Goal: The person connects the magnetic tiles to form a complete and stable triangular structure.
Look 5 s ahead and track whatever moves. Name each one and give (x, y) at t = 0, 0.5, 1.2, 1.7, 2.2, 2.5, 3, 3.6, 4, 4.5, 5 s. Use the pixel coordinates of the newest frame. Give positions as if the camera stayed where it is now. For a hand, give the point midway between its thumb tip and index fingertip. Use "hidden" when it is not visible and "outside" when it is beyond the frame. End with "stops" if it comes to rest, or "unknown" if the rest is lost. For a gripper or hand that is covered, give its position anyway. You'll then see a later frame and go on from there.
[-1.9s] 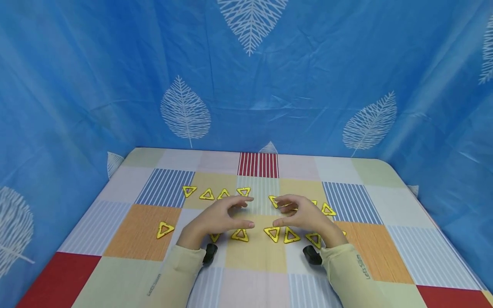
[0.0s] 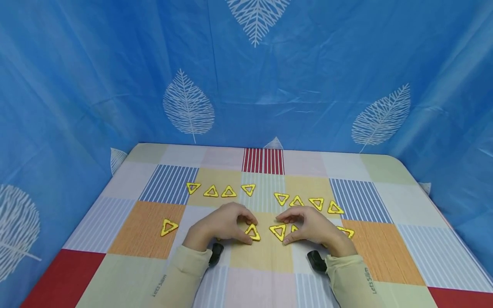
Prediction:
yellow and red triangular magnetic tile: (278, 231) (278, 231) (277, 231) (276, 225) (278, 225) (276, 229) (271, 229) (267, 229) stops
left hand: (257, 235) (265, 237) (261, 236) (261, 235) (261, 235) (261, 234) (263, 233) (263, 233) (263, 234) (262, 233) (245, 211)
right hand: (280, 232) (280, 231) (280, 232) (279, 226) (280, 228) (278, 231) (273, 232) (268, 234) stops

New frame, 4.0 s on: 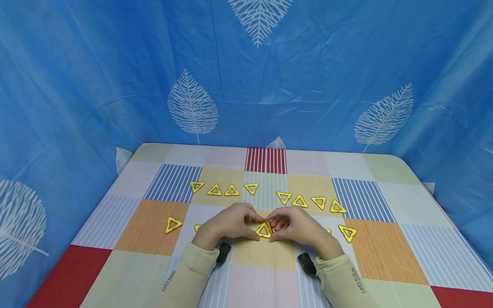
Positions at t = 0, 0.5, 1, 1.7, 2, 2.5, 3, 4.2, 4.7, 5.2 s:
yellow and red triangular magnetic tile: (196, 186) (196, 186) (196, 186) (196, 186) (196, 186) (196, 186) (198, 188) (198, 187) (203, 186) (233, 196)
left hand: (265, 232) (264, 231) (247, 209) (203, 184) (194, 183) (193, 185) (195, 188) (201, 184) (206, 186) (235, 197)

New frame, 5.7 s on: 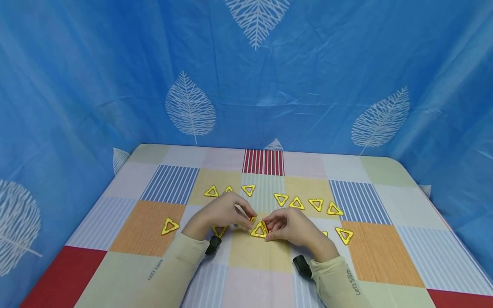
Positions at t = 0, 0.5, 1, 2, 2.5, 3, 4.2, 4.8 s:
left hand: (256, 223) (261, 227) (262, 228) stops
right hand: (265, 233) (265, 233) (265, 232) (266, 234) (266, 234) (266, 233) (284, 212) (301, 206)

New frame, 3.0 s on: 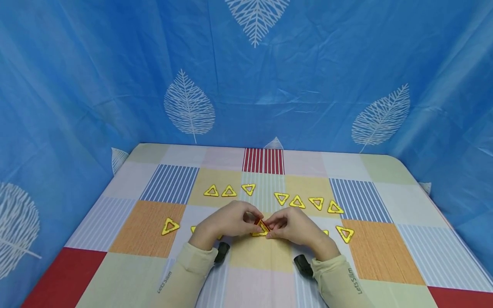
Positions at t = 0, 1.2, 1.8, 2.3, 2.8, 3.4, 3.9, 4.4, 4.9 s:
yellow and red triangular magnetic tile: (297, 202) (297, 202) (297, 202) (297, 202) (294, 202) (282, 217) (273, 226) (266, 221) (264, 222)
right hand: (266, 233) (285, 212) (302, 205) (304, 205) (299, 200) (285, 215) (275, 224) (270, 226) (265, 228)

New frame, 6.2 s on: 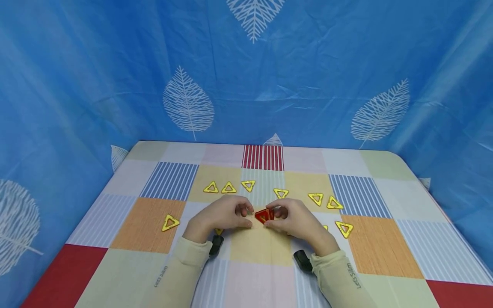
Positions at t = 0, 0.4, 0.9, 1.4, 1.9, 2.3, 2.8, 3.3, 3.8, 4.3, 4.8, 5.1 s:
yellow and red triangular magnetic tile: (265, 219) (269, 215) (275, 212) stops
yellow and red triangular magnetic tile: (270, 216) (275, 211) (280, 208) stops
yellow and red triangular magnetic tile: (263, 216) (267, 212) (272, 209) stops
yellow and red triangular magnetic tile: (266, 211) (270, 208) (275, 205) stops
yellow and red triangular magnetic tile: (170, 222) (170, 222) (170, 222) (170, 222) (170, 221) (186, 212) (226, 209) (263, 232) stops
left hand: (254, 221) (234, 206) (207, 218) (177, 221) (174, 224) (190, 215) (232, 212) (267, 236) stops
right hand: (266, 218) (272, 213) (277, 210) (278, 210) (279, 209) (279, 210) (279, 209) (279, 208) (280, 207) (290, 216) (296, 229) (294, 231)

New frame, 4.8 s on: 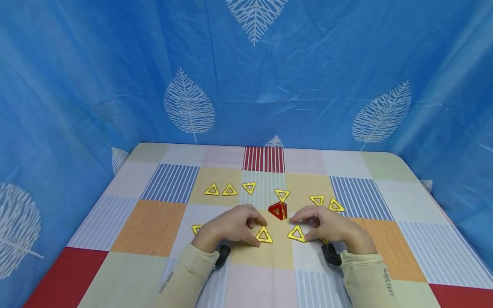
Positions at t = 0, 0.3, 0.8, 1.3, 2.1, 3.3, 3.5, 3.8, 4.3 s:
yellow and red triangular magnetic tile: (297, 234) (291, 235) (292, 227) (286, 230) (274, 230) stops
left hand: (265, 237) (265, 237) (266, 238) (266, 236) (267, 236) (259, 228) (248, 214) (218, 192) (210, 190)
right hand: (297, 231) (295, 233) (299, 229) (290, 229) (277, 233) (271, 236) stops

